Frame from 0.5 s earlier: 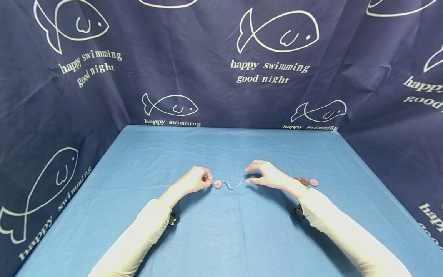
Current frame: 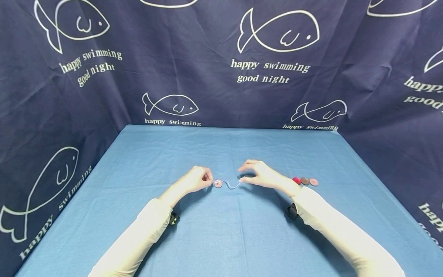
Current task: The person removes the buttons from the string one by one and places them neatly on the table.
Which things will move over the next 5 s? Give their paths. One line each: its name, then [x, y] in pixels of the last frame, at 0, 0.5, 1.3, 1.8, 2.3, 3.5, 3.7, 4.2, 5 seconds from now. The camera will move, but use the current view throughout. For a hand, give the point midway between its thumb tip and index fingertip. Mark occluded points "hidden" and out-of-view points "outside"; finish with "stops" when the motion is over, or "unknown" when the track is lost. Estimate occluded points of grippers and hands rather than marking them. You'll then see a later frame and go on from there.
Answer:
thin pink string: [228, 185] [227, 184] [225, 184] hidden hidden [215, 181] [214, 180] stops
right hand: [244, 177] [236, 178] [227, 180] [222, 182] stops

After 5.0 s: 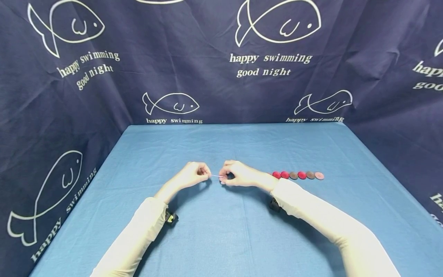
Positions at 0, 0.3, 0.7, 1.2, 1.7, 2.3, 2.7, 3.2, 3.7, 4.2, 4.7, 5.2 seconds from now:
pink button: [223, 178] [225, 178] [228, 178] [230, 178] [233, 177] [236, 178] [237, 178] [239, 178] [242, 176] [245, 176] [248, 176] [250, 176]
thin pink string: [215, 176] [216, 175] [218, 175] [218, 175] [220, 175] [221, 175] [221, 175] [221, 175] [223, 174] stops
right hand: [227, 181] [229, 181] [231, 181] [234, 180] [236, 180] [239, 180] [241, 180] [242, 179] [245, 179] [247, 178] [250, 178] [252, 178]

